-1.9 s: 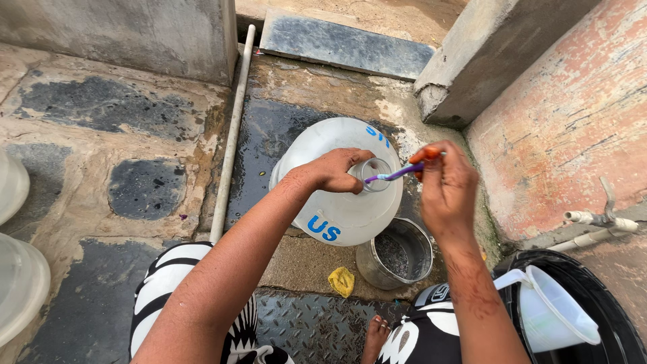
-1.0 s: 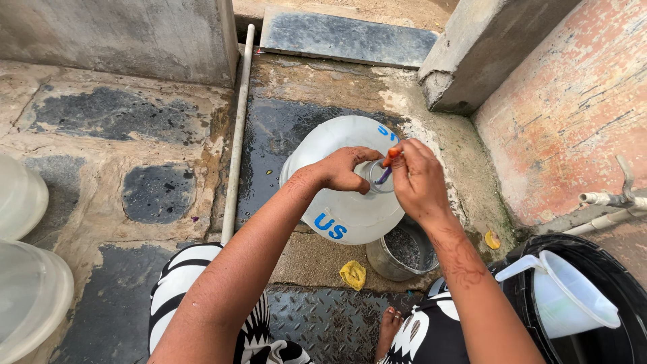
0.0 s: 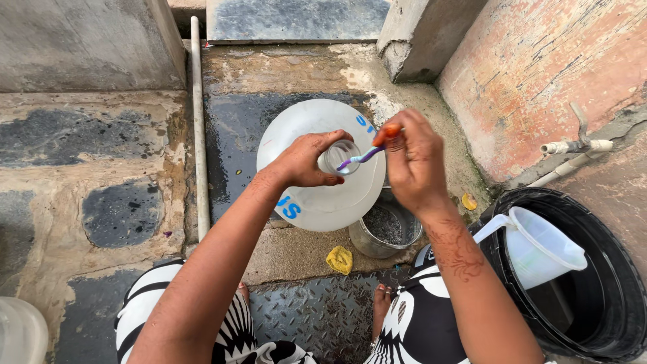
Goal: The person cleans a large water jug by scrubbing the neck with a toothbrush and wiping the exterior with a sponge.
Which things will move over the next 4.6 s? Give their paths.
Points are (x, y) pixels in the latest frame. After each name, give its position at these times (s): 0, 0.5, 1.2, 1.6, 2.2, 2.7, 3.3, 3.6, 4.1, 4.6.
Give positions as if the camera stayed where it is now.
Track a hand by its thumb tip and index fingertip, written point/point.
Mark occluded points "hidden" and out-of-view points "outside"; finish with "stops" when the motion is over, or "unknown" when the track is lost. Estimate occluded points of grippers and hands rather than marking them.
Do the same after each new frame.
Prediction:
large clear water jug with blue lettering: (321, 167) (319, 174) (300, 156) (287, 142) (292, 138) (285, 137) (295, 165) stops
purple toothbrush: (368, 155) (368, 162) (399, 169) (389, 212) stops
yellow sponge: (340, 259) (340, 259) (340, 259) (340, 259) (329, 248) (342, 215) (344, 154) (343, 156) (349, 148) (353, 154)
left hand: (339, 184)/(351, 140) (322, 193)/(350, 152) (307, 169)/(329, 136) (303, 149)/(316, 116) (291, 155)/(317, 128) (282, 145)/(302, 120) (333, 155)/(330, 137) (337, 143)/(331, 136) (329, 140)/(330, 134) (339, 148)/(346, 126)
right hand: (389, 127)/(383, 144) (391, 131)/(385, 149) (401, 153)/(398, 151) (339, 231)/(342, 228) (331, 237)/(333, 238) (349, 208)/(352, 202) (361, 149)/(359, 137) (357, 145)/(353, 135) (364, 140)/(371, 123) (367, 139)/(372, 120)

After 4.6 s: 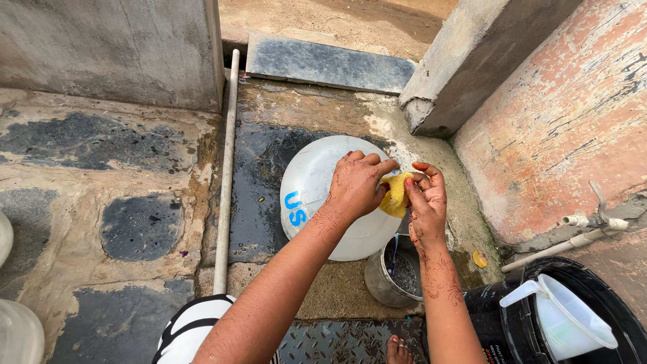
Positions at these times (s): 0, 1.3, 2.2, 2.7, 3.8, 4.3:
large clear water jug with blue lettering: (340, 198) (338, 198) (332, 193) (335, 192) (319, 193) (319, 190)
yellow sponge: (395, 193) (414, 192) (394, 195) (385, 200) (360, 173) (331, 197)
left hand: (383, 186)/(394, 167) (382, 194)/(385, 177) (373, 176)/(375, 167) (372, 181)/(376, 175) (336, 176)/(335, 175) (332, 167)/(330, 156)
right hand: (411, 182)/(417, 165) (433, 195)/(440, 180) (415, 214)/(409, 208) (395, 208)/(387, 209) (360, 189)/(361, 171) (316, 221)/(327, 190)

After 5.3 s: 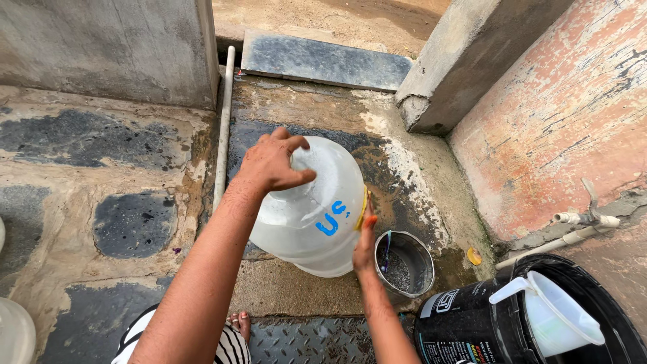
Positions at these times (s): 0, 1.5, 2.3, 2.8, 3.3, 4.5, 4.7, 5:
large clear water jug with blue lettering: (311, 207) (306, 206) (306, 201) (291, 201) (283, 193) (274, 195) (270, 197) (269, 191)
yellow sponge: (362, 207) (360, 204) (346, 215) (327, 228) (350, 223) (355, 215) (353, 219) (343, 232)
left hand: (305, 175)/(304, 147) (301, 154)/(282, 132) (290, 154)/(265, 130) (267, 153)/(241, 125) (249, 148)/(229, 128) (218, 151)/(196, 136) (207, 142)/(183, 135) (208, 139)/(181, 131)
right hand: (378, 220)/(370, 192) (359, 219)/(359, 193) (335, 238)/(348, 208) (318, 258)/(331, 216) (351, 227)/(348, 215) (367, 216)/(353, 209) (361, 227)/(354, 217) (337, 245)/(345, 227)

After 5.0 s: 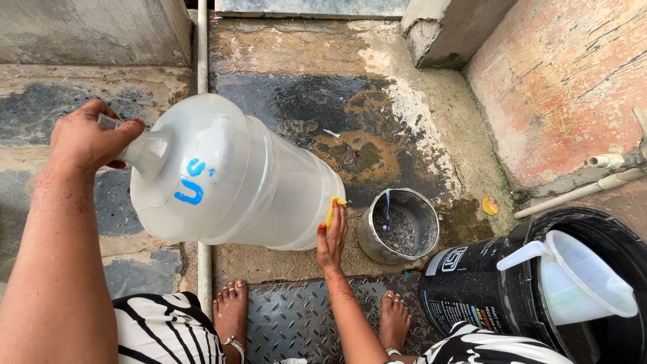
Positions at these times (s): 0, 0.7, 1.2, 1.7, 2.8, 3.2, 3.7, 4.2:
large clear water jug with blue lettering: (235, 176) (233, 186) (234, 183) (234, 176) (229, 186) (230, 183) (234, 192) (235, 189)
yellow sponge: (334, 209) (343, 206) (282, 201) (272, 194) (344, 212) (353, 220) (358, 216) (325, 208)
left hand: (143, 126)/(113, 120) (155, 127)/(133, 118) (158, 127)/(135, 117) (153, 128)/(130, 121) (159, 124)/(143, 113) (154, 132)/(137, 119) (151, 131)/(131, 126) (158, 129)/(135, 122)
right hand: (325, 226)/(338, 202) (352, 204)/(344, 194) (294, 234)/(299, 191) (267, 235)/(277, 185) (339, 225)/(349, 207) (368, 217)/(353, 209) (371, 212)/(361, 209) (306, 230)/(332, 196)

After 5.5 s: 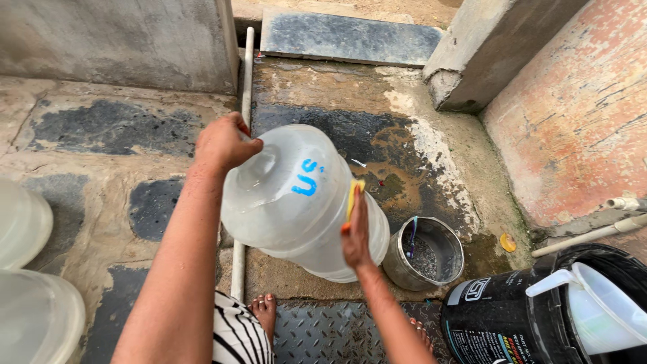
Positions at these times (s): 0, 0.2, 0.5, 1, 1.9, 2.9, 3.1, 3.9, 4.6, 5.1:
large clear water jug with blue lettering: (301, 202) (307, 204) (304, 203) (309, 197) (307, 196) (301, 189) (303, 185) (303, 184) (296, 185) (294, 183)
yellow sponge: (355, 196) (345, 178) (316, 225) (304, 227) (284, 218) (359, 201) (319, 239) (356, 194) (376, 240) (347, 191)
left hand: (259, 148)/(243, 137) (263, 145)/(251, 136) (270, 144)/(254, 132) (278, 139)/(254, 124) (287, 144)/(269, 123) (267, 142)/(250, 126) (267, 139)/(248, 126) (254, 146)/(241, 131) (239, 139)/(224, 133) (236, 138)/(222, 131)
right hand: (347, 226)/(357, 190) (346, 203)/(351, 166) (283, 271)/(317, 220) (269, 283)/(299, 224) (253, 266)/(261, 220) (343, 220)/(363, 192) (295, 275)/(326, 233) (343, 219)/(358, 191) (398, 227)/(369, 224) (339, 216)/(348, 189)

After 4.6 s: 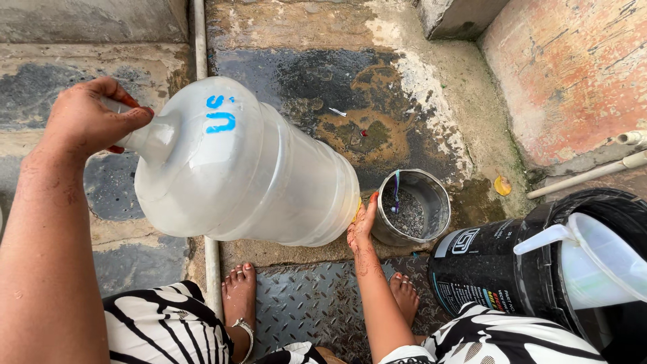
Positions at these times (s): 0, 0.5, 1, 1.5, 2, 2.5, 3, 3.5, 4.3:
yellow sponge: (358, 211) (304, 168) (305, 173) (359, 184) (359, 212) (330, 191) (348, 227) (333, 176) (272, 171)
left hand: (152, 117)/(132, 110) (148, 116)/(129, 108) (149, 115)/(130, 107) (146, 118)/(130, 108) (145, 118)/(124, 111) (149, 113)/(133, 108) (138, 116)/(115, 113) (156, 123)/(122, 106) (162, 123)/(134, 111)
right hand: (380, 196)/(351, 193) (294, 200)/(309, 162) (284, 215)/(305, 169) (369, 185)/(366, 181) (388, 201)/(356, 195) (316, 210)/(336, 190) (378, 215)/(343, 209) (321, 201)/(335, 173) (247, 221)/(275, 160)

